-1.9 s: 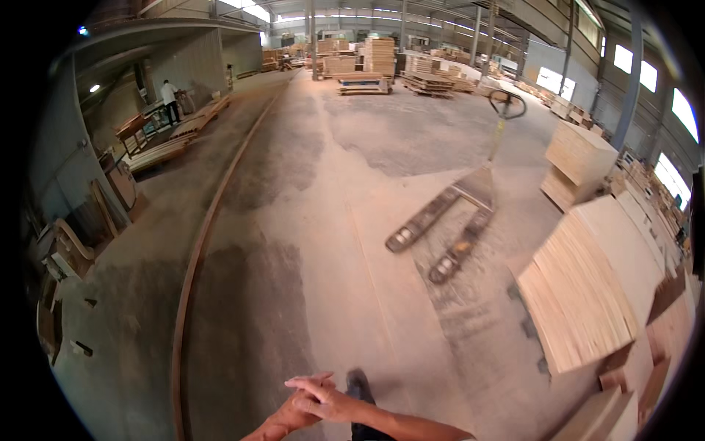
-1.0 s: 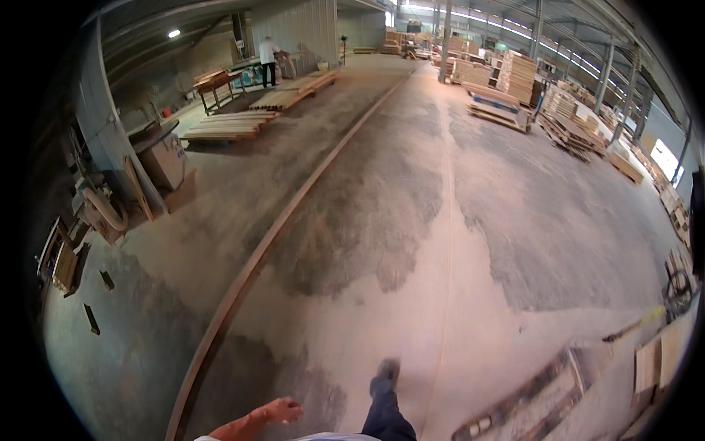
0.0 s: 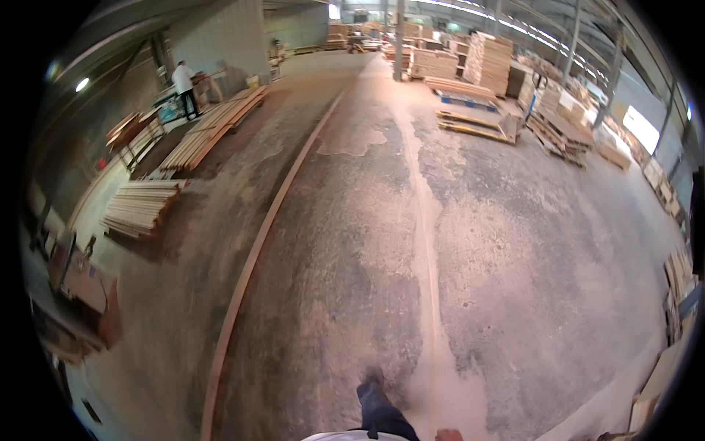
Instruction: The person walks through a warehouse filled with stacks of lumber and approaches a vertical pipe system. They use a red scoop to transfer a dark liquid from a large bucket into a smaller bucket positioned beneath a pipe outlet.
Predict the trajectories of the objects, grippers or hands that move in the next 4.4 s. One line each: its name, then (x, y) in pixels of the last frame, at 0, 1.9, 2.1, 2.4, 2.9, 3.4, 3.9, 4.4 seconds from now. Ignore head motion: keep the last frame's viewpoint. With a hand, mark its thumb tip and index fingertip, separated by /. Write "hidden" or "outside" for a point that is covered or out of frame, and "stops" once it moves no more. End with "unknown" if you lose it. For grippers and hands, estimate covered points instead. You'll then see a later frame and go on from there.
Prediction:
left hand: (285, 403)/(287, 403) (329, 86)/(330, 87) (331, 87)/(331, 89) (335, 83)/(335, 84) (338, 66)/(338, 67) (342, 59)/(342, 61) (345, 53)/(345, 54) (348, 47)/(349, 48)
right hand: (439, 425)/(437, 430) (383, 115)/(382, 117) (378, 90)/(378, 93) (380, 83)/(380, 86) (374, 73)/(374, 76) (372, 61)/(372, 63) (368, 51)/(368, 53) (368, 46)/(368, 47)

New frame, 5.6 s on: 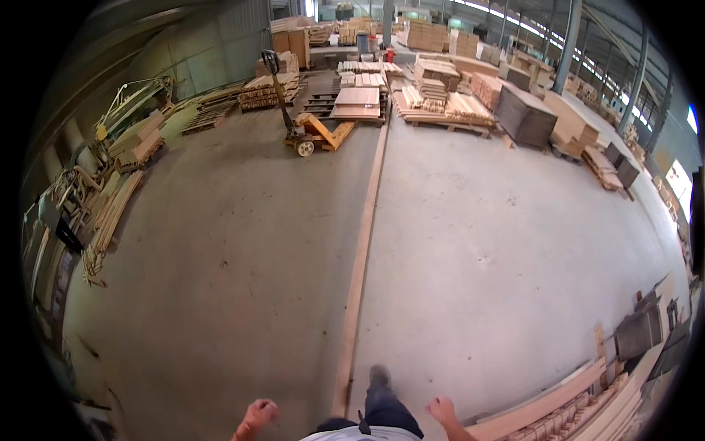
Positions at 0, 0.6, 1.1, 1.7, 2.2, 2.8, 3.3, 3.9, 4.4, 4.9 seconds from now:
left hand: (274, 405)/(276, 406) (235, 277)/(236, 283) (212, 202)/(213, 208) (210, 154)/(210, 156) (221, 123)/(221, 126) (257, 91)/(257, 93) (272, 88)/(271, 90) (290, 76)/(289, 77) (301, 67)/(300, 70) (304, 66)/(304, 67)
right hand: (432, 400)/(431, 403) (368, 266)/(368, 274) (304, 183)/(304, 189) (281, 141)/(280, 145) (269, 134)/(270, 137) (282, 117)/(281, 118) (311, 85)/(311, 87) (326, 78)/(324, 78) (334, 73)/(333, 74) (336, 67)/(335, 68)

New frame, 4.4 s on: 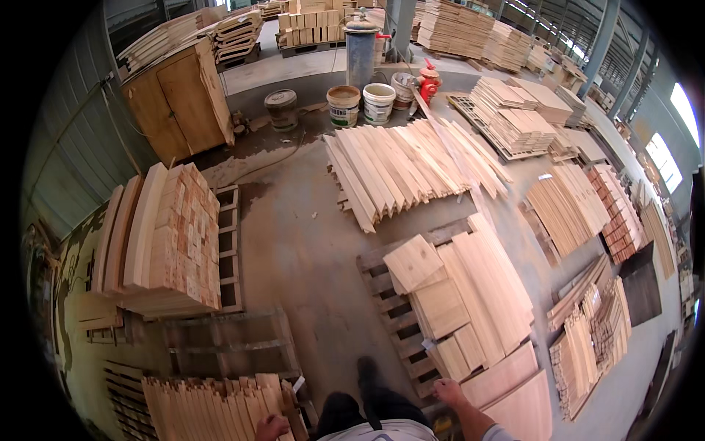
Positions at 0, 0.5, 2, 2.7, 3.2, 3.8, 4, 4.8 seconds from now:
left hand: (283, 420)/(284, 417) (247, 309)/(249, 312) (259, 107)/(258, 111) (313, 76)/(313, 79) (360, 71)/(359, 75) (400, 73)/(399, 76) (404, 71)/(402, 74) (435, 68)/(433, 71)
right hand: (436, 383)/(433, 388) (402, 298)/(399, 305) (325, 148)/(324, 152) (325, 130)/(324, 134) (353, 120)/(350, 120) (403, 106)/(401, 105) (421, 107)/(420, 106) (480, 106)/(479, 107)

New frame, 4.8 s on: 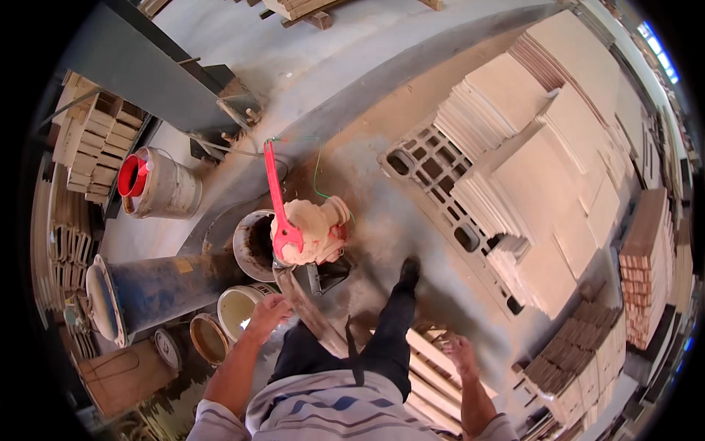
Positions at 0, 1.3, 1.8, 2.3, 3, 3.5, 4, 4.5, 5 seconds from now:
red hydrant wrench: (278, 204) (278, 204) (284, 207) (294, 229) (324, 248) (323, 248) (338, 255) (341, 242) (340, 236)
left hand: (287, 300)/(288, 297) (296, 187)/(311, 186) (280, 189)/(283, 182) (293, 226)/(307, 215) (316, 248)/(336, 253) (319, 244)/(335, 252) (324, 245)/(339, 260) (326, 232)/(346, 242) (325, 226)/(348, 230)
right hand: (451, 343)/(449, 346) (345, 131)/(342, 127) (292, 153)/(284, 155) (353, 220)/(363, 214) (362, 277)/(373, 286) (362, 291)/(372, 290) (373, 308)/(385, 297) (395, 273)/(401, 259) (408, 245)/(411, 241)

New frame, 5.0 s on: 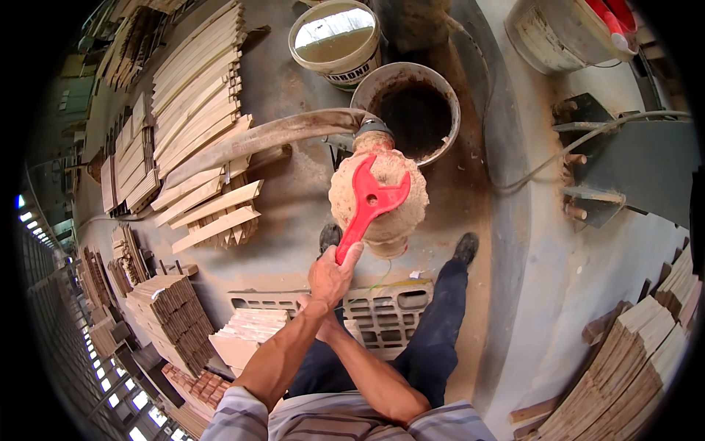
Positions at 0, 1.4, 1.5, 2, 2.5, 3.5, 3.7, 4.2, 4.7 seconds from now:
red hydrant wrench: (349, 239) (360, 242) stops
left hand: (360, 247)/(344, 262) (369, 250)/(362, 266) (371, 249)/(364, 266) (372, 250)/(367, 268) stops
right hand: (298, 304)/(302, 308) (325, 317)/(332, 316) (327, 317)/(334, 317) (335, 317)/(337, 323) (337, 320)/(339, 327) (338, 323)/(344, 329) (339, 322)/(344, 327) (341, 323)/(345, 328) (342, 325)/(347, 332)

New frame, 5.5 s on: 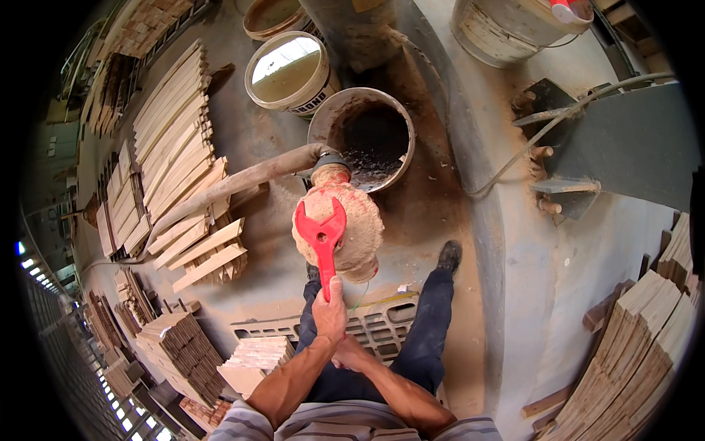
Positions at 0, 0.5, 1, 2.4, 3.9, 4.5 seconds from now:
left hand: (335, 280)/(342, 298) (334, 280)/(340, 296) (333, 280)/(340, 295) (321, 273)/(333, 299) unknown
right hand: (324, 348)/(333, 353) (327, 347)/(331, 356) (335, 333)/(331, 344) (321, 328)/(320, 348) (311, 330)/(314, 348) (310, 330)/(313, 348)

